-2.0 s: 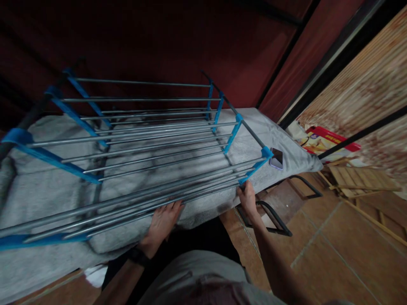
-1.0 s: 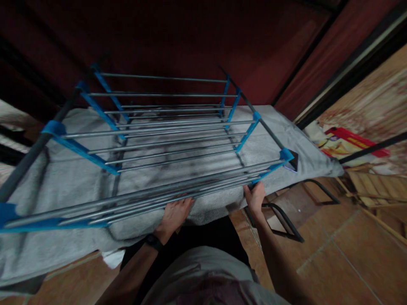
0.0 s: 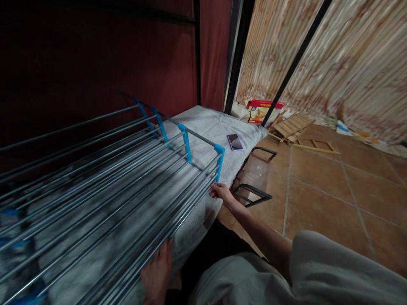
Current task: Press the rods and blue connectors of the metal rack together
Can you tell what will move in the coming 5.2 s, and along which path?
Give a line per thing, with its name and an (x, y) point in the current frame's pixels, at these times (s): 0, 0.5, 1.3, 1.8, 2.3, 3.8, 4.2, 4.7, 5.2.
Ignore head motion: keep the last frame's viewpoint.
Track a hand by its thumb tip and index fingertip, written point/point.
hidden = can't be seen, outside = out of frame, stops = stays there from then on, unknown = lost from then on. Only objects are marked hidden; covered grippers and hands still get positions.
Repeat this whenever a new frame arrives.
metal rack with blue connectors: (120, 191) (117, 187) (120, 187) (118, 189) (115, 191) (128, 199) (133, 199) (135, 199) (120, 207)
left hand: (168, 246)/(167, 237) (168, 247)/(169, 235) (161, 256)/(165, 245) (165, 251)/(161, 246) (165, 250)/(162, 246) (164, 262)/(162, 255) (152, 275)/(151, 274) (151, 277)/(151, 273) (148, 278)/(150, 274)
right hand: (209, 184)/(212, 190) (209, 184)/(212, 189) (215, 184)/(214, 189) (218, 184)/(217, 181) (218, 182)/(217, 180) (219, 184)/(220, 180) stops

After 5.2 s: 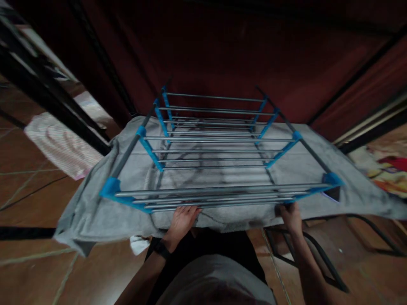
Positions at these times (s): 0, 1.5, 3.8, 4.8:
left hand: (198, 211)/(198, 210) (206, 216)/(205, 210) (180, 228)/(186, 219) (204, 205)/(211, 199)

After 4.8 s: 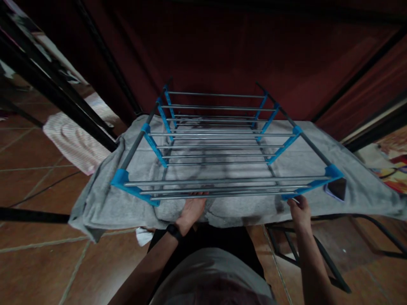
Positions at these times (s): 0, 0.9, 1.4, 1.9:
left hand: (203, 200)/(210, 195) (187, 214)/(191, 210) (117, 189)/(143, 187) (115, 191)/(136, 186)
right hand: (289, 199)/(292, 196) (292, 208)/(295, 206) (171, 201)/(162, 193) (147, 197)/(147, 194)

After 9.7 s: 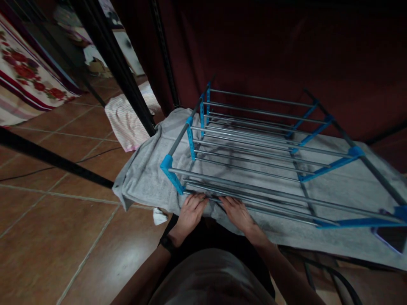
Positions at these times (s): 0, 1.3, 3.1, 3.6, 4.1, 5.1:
left hand: (202, 206)/(208, 200) (185, 197)/(185, 190) (189, 193)/(185, 190) unknown
right hand: (224, 206)/(218, 200) (225, 207)/(219, 201) (224, 204)/(221, 199) (242, 210)/(241, 201) (264, 216)/(261, 205) (327, 231)/(325, 219)

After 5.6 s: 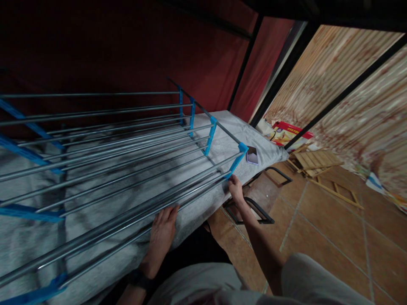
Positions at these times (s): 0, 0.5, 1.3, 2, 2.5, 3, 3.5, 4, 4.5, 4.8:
left hand: (171, 219)/(179, 207) (170, 219)/(179, 207) (170, 220)/(179, 208) (145, 258)/(155, 243) (57, 304)/(40, 289) (66, 301)/(45, 287) (66, 299)/(48, 288) (39, 294)/outside (27, 302)/(7, 296) (49, 291)/(29, 285)
right hand: (229, 183)/(226, 176) (230, 183)/(227, 177) (230, 183)/(226, 179) (229, 185)/(228, 180) (226, 186)/(226, 181) (227, 185)/(228, 183) (224, 186)/(225, 181) (198, 206)/(189, 199) (141, 226)/(131, 228) (133, 235)/(132, 235)

